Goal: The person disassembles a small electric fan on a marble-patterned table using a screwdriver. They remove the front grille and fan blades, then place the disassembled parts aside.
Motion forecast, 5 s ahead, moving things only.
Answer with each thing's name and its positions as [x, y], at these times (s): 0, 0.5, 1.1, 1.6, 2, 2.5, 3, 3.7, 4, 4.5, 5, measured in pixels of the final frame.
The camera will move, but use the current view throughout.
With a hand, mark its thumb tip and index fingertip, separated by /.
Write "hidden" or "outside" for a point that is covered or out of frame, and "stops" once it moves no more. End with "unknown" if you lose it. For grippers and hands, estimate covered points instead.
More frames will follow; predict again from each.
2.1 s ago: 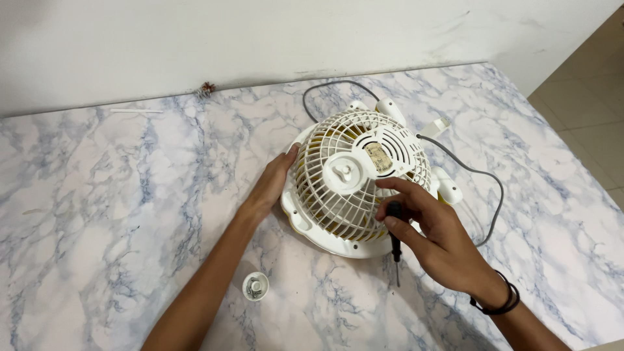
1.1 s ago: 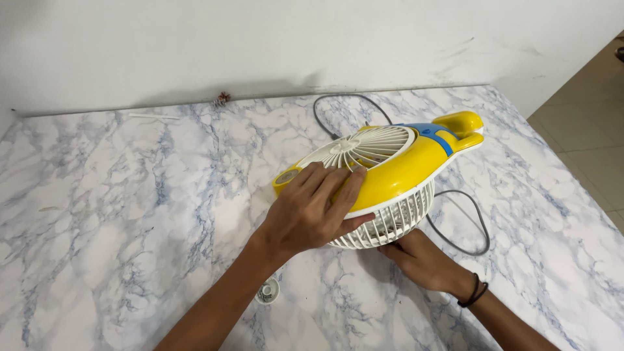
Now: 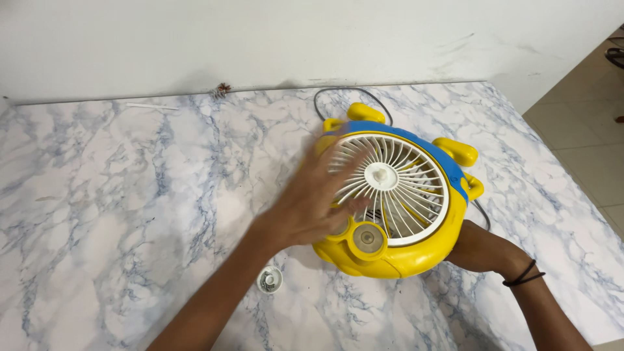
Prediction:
yellow minion-shaped front fan grille: [390, 190] [382, 179] [367, 153] [328, 119] [313, 109] [273, 97] [287, 94] [320, 112] [318, 113] [316, 114] [306, 103]
white fan body with blades: [390, 202] [385, 192] [381, 209] [378, 175] [377, 173] [380, 168] stops
black-handled screwdriver: hidden hidden [438, 204] [447, 207] [451, 206] [460, 203] hidden hidden hidden hidden hidden
left hand: [366, 202]/[367, 151] [348, 270]/[384, 204] [368, 217]/[352, 162] [324, 160]/[300, 134] [310, 174]/[283, 129] [260, 144]/[245, 106] [270, 142]/[256, 103] [302, 171]/[292, 126] [306, 174]/[293, 126] [308, 175]/[294, 128] [285, 155]/[275, 110]
right hand: [426, 253]/[412, 231] [430, 239]/[421, 227] [391, 218]/[424, 179] [405, 222]/[439, 196] [412, 223]/[439, 189] [422, 220]/[448, 205] [447, 227]/[458, 186] [323, 250]/[328, 238] [310, 237]/[313, 231] [280, 286]/[271, 283] [310, 297]/[301, 291]

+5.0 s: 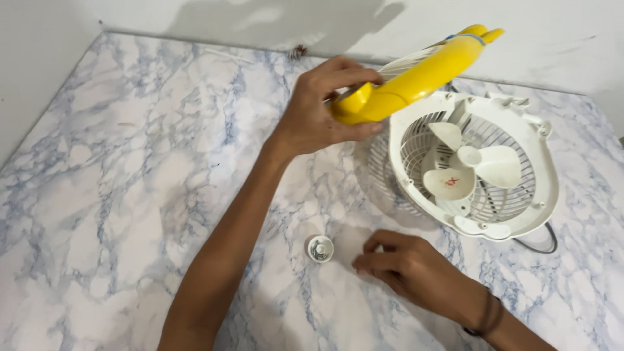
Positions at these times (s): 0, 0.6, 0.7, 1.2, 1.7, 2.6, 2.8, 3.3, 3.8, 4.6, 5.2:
yellow minion-shaped front fan grille: [414, 78] [302, 71] [302, 82] [307, 103] [301, 81] [340, 15] [333, 5] [341, 4] [349, 8] outside [349, 6]
black-handled screwdriver: hidden [540, 261] [561, 250] [570, 241] [567, 233] [549, 234] [541, 225] [525, 233] [545, 232] [539, 220] [541, 224]
left hand: [378, 129]/[382, 80] [223, 45]/[249, 55] [227, 54]/[254, 65] [241, 80]/[250, 87] [240, 72]/[230, 15] [343, 16]/outside [331, 56]/[327, 37] [332, 104]/[326, 62] [382, 120]/[373, 119] [357, 103]/[364, 76] [377, 103]/[371, 111]
right hand: [367, 275]/[359, 267] [485, 249]/[479, 231] [506, 237]/[502, 219] [517, 227]/[516, 209] [507, 220]/[511, 208] [501, 218]/[499, 206] [496, 215]/[495, 203] [468, 232]/[472, 211] [450, 232]/[444, 209] [452, 224]/[446, 207] [452, 231]/[447, 211]

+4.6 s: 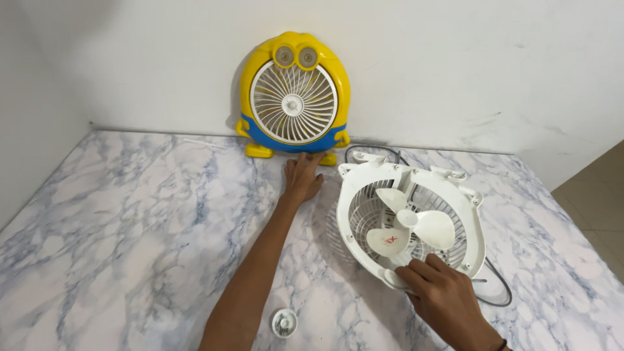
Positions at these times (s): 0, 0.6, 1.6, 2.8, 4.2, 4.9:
white fan body with blades: [410, 225] [413, 229] [392, 228] [396, 223] [391, 226] [384, 225]
black-handled screwdriver: [477, 281] [479, 285] [465, 281] [446, 337] stops
left hand: [321, 178]/[324, 155] [335, 179]/[333, 185] [336, 204]/[338, 180] [360, 214]/[344, 185] [344, 218]/[347, 166] [359, 233]/[358, 165]
right hand: [411, 290]/[401, 274] [410, 297]/[401, 277] [459, 287]/[453, 271] [377, 247]/[379, 220] [388, 250]/[373, 236] [388, 257]/[383, 225]

